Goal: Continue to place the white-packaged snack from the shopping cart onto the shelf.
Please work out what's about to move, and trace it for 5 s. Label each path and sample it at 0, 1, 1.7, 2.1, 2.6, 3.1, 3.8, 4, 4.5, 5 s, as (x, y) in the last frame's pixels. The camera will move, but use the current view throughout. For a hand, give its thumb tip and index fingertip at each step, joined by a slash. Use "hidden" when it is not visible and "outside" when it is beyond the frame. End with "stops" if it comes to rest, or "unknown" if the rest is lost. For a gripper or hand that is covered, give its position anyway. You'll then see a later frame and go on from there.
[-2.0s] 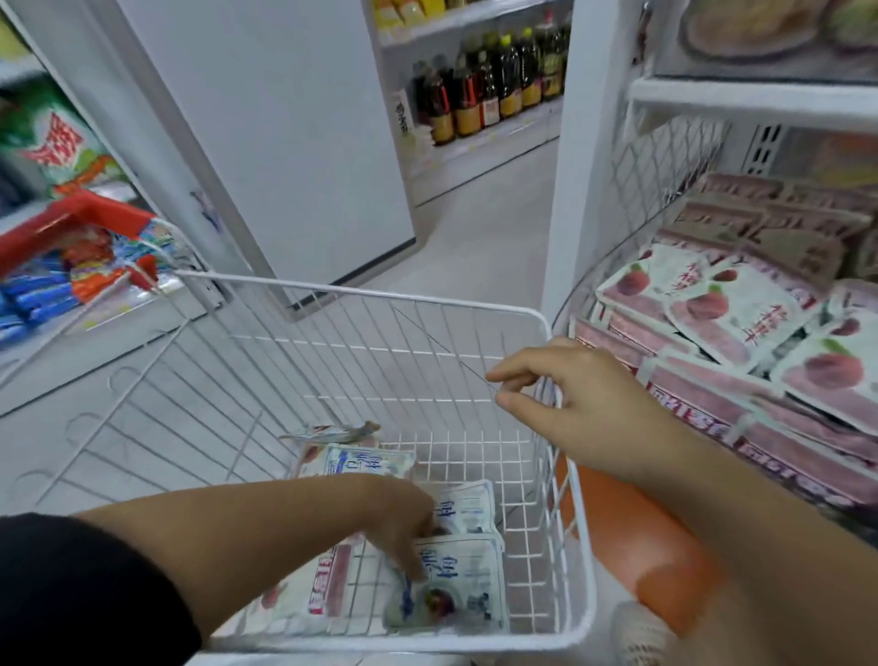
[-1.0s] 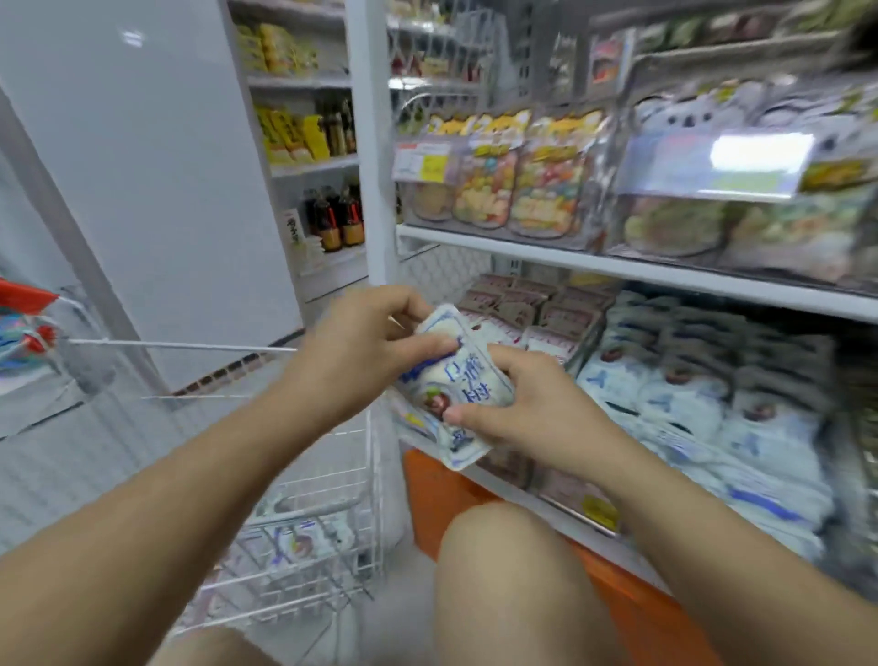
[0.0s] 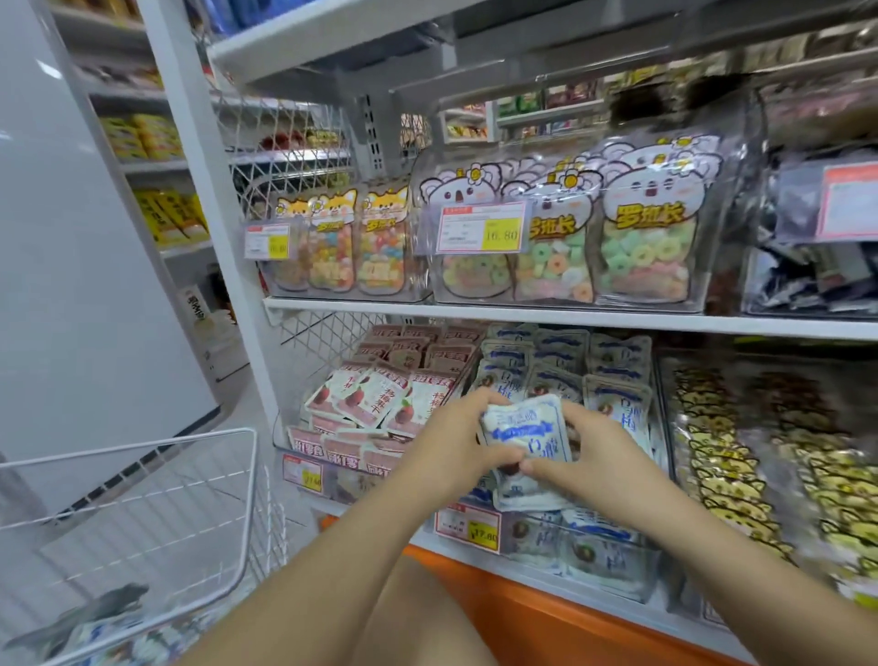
white and blue plum snack packet: (528, 450) (529, 487) (523, 487) hidden hidden hidden hidden hidden hidden hidden
white and blue plum snack packet: (218, 633) (218, 633) (218, 633) (218, 633) (218, 633) (226, 642) (139, 516) (173, 487) (449, 398) (479, 421)
left hand: (521, 452)/(511, 408) (528, 490)/(517, 476) (516, 500)/(515, 468) (351, 460)/(365, 445) (144, 579)/(157, 560) outside/(210, 628) (137, 557)/(134, 504) (184, 512)/(203, 436) (441, 397)/(427, 342) (467, 451)/(477, 416)
right hand: (509, 472)/(521, 421) (528, 497)/(541, 478) (519, 507)/(530, 486) (372, 453)/(373, 444) (189, 493)/(186, 489) (195, 494)/(195, 489) (175, 519)/(155, 504) (211, 507)/(177, 494) (454, 415)/(448, 384) (468, 435)/(481, 405)

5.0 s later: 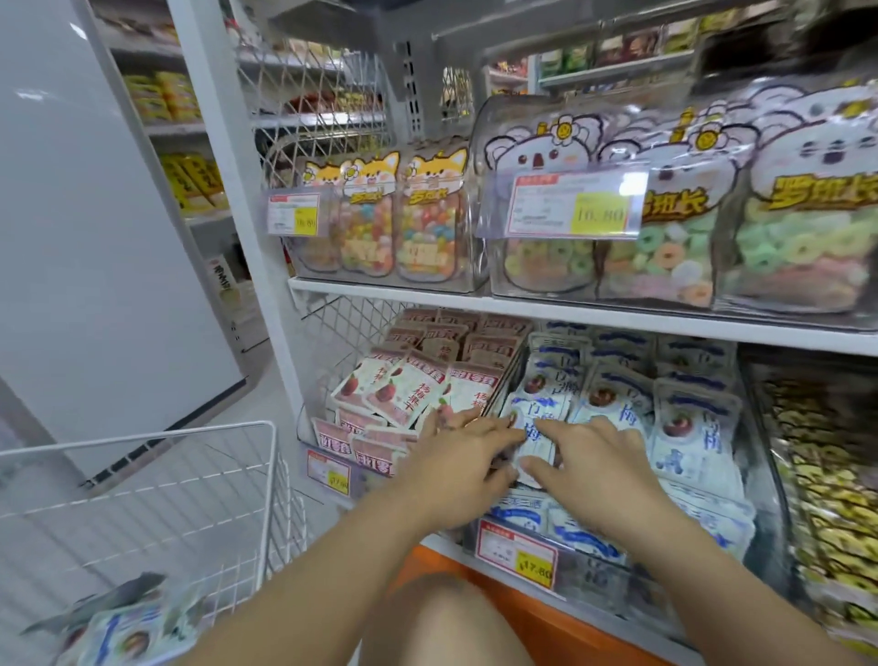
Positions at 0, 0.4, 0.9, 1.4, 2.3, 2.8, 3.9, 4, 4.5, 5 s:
white and blue plum snack packet: (99, 603) (99, 603) (99, 603) (108, 600) (122, 596) (85, 536) (429, 513) (437, 517) (552, 469) (625, 440)
left hand: (515, 466)/(526, 424) (517, 493)/(529, 426) (512, 501)/(515, 428) (238, 514)/(252, 480) outside outside (406, 446)/(406, 431) (419, 441)/(417, 428) (531, 390)/(530, 374) (534, 485)/(543, 452)
right hand: (518, 448)/(530, 411) (527, 469)/(519, 405) (515, 451)/(515, 399) (267, 487)/(257, 475) (171, 587)/(171, 597) (97, 520)/(66, 500) (466, 592)/(467, 566) (483, 549)/(468, 501) (564, 495)/(533, 436) (626, 450)/(631, 403)

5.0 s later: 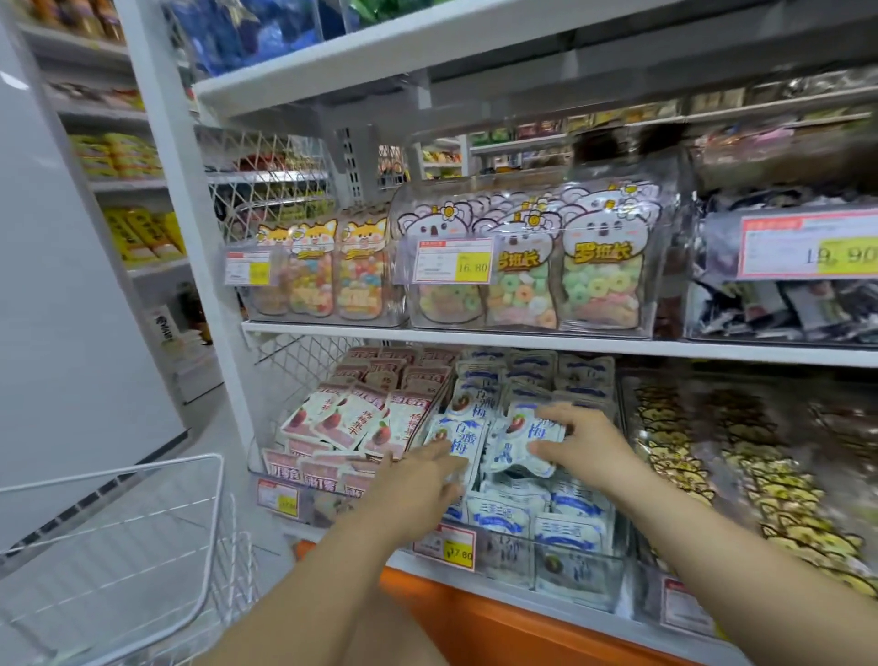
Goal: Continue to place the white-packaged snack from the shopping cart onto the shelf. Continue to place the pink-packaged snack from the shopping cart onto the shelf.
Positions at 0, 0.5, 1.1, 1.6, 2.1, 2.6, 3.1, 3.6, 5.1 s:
white and blue plum snack packet: (527, 439) (500, 454) hidden hidden hidden hidden hidden hidden (517, 458)
white and blue plum snack packet: outside outside outside outside outside outside (86, 512) (357, 421) (582, 472)
left hand: (459, 486)/(468, 459) (461, 493)/(474, 457) (348, 473)/(365, 449) (47, 628)/(55, 604) outside outside/(50, 664) (92, 492)/(73, 508) (352, 411)/(331, 378) (535, 505)/(540, 456)
right hand: (527, 447)/(533, 411) (499, 480)/(481, 441) (367, 446)/(353, 429) (118, 540)/(110, 540) (148, 547)/(142, 532) (149, 550)/(144, 533) (122, 535)/(102, 528) (364, 435)/(354, 416) (564, 506)/(557, 451)

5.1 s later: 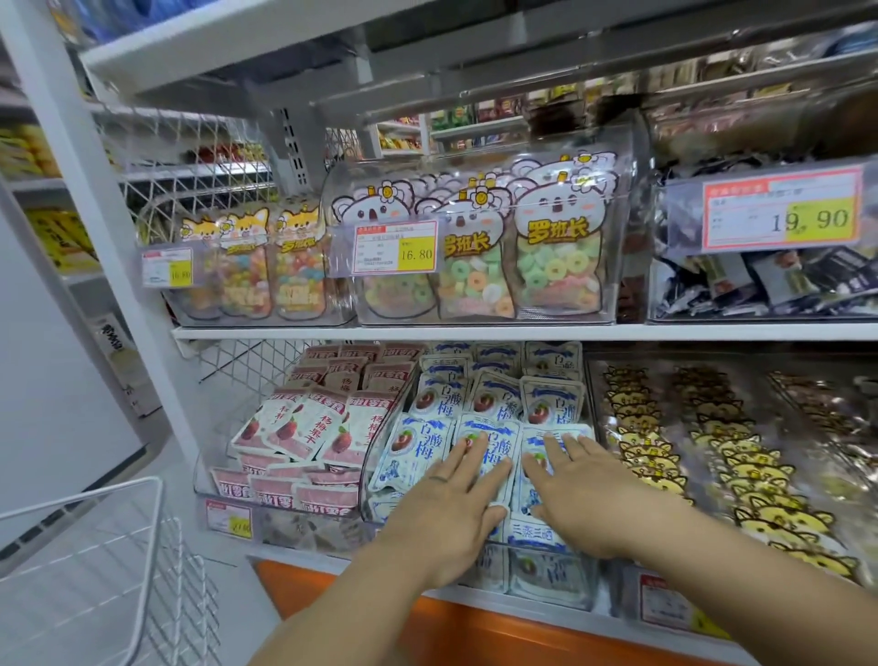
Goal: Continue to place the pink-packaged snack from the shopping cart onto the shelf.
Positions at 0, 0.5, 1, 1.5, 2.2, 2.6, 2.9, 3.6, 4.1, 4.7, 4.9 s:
white and blue plum snack packet: (551, 467) (559, 444) hidden hidden hidden hidden hidden hidden hidden hidden hidden
pink and white bayberry snack packet: outside outside outside outside outside outside (93, 477) (244, 439) (246, 443) (234, 438) (234, 438)
left hand: (504, 505)/(508, 452) (408, 490)/(414, 450) outside outside outside outside (97, 504)/(88, 483) (250, 485)/(262, 441) (247, 493)/(257, 454) (143, 497)/(170, 467) (37, 569)/(55, 556)
right hand: (535, 502)/(527, 444) (395, 489)/(386, 454) outside/(2, 591) outside outside outside (115, 471)/(181, 414) (261, 445)/(252, 420) (269, 442)/(258, 421) (190, 464)/(181, 456) (125, 510)/(113, 503)

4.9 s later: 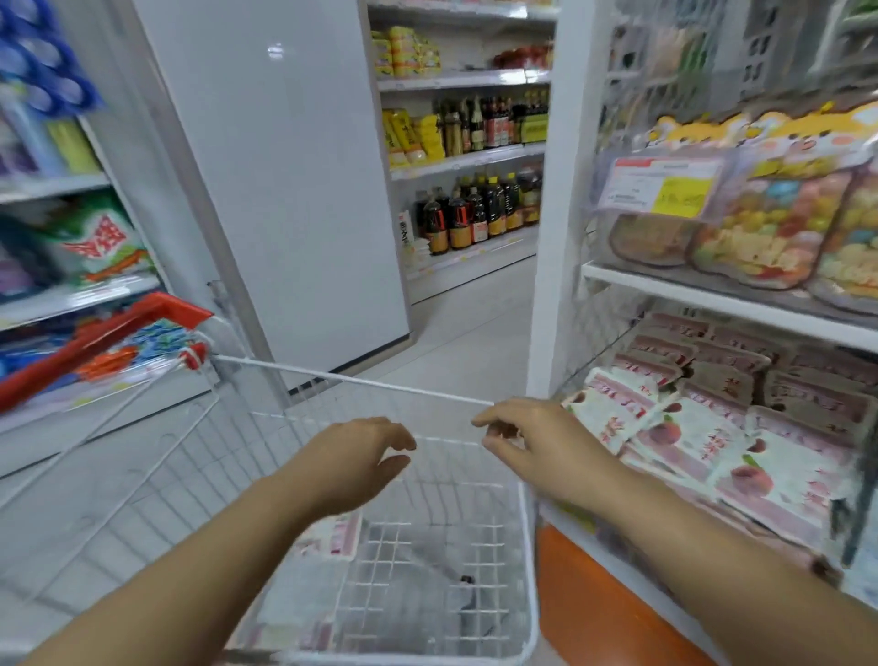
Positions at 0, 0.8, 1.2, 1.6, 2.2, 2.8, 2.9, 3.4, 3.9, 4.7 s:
pink and white bayberry snack packet: (327, 537) (342, 541) (375, 485) (472, 478) (677, 449) (667, 447) (666, 448) (669, 448) (689, 443) (689, 443)
left hand: (409, 457)/(415, 447) (330, 523)/(336, 519) (371, 454)/(370, 459) (468, 406)/(466, 419) (571, 482)/(593, 455) (580, 485)/(601, 435) (576, 488)/(600, 436) (581, 493)/(600, 434) (444, 469)/(461, 420) (224, 500)/(231, 457)
right hand: (483, 440)/(470, 425) (436, 457)/(424, 434) (441, 433)/(430, 430) (471, 508)/(453, 470) (655, 462)/(672, 411) (646, 458)/(675, 418) (648, 460)/(679, 422) (649, 462)/(682, 410) (526, 458)/(523, 402) (295, 648)/(302, 592)

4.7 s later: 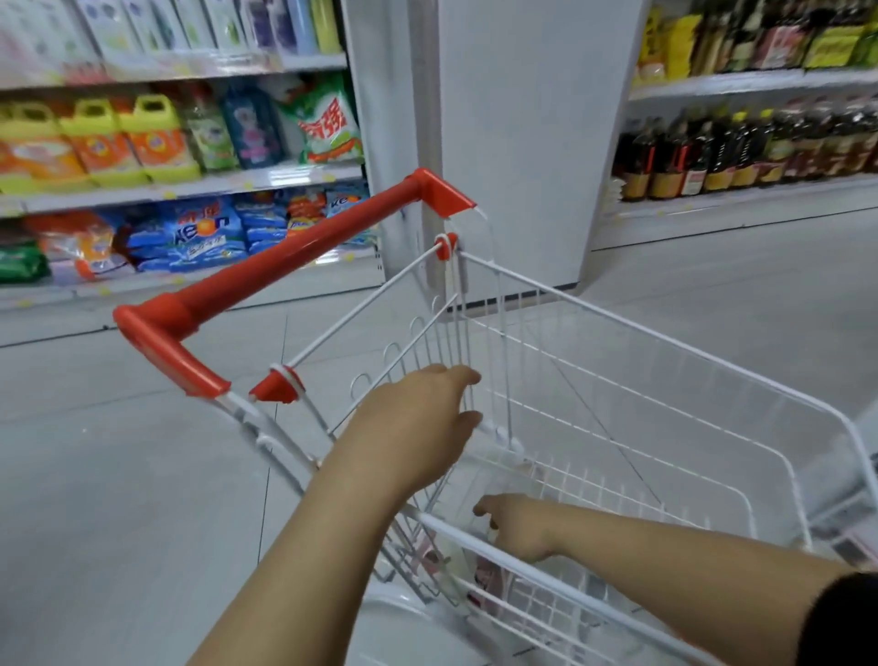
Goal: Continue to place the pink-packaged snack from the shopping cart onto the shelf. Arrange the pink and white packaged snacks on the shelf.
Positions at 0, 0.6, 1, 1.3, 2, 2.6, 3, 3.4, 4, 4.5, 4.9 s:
pink and white bayberry snack packet: (464, 570) (539, 508) outside outside outside outside outside outside stops
left hand: (477, 402)/(481, 361) (498, 410)/(515, 375) (857, 642)/(854, 483) outside outside outside outside outside outside outside outside
right hand: (476, 555)/(477, 504) (545, 480)/(538, 465) outside outside outside outside outside outside outside outside outside

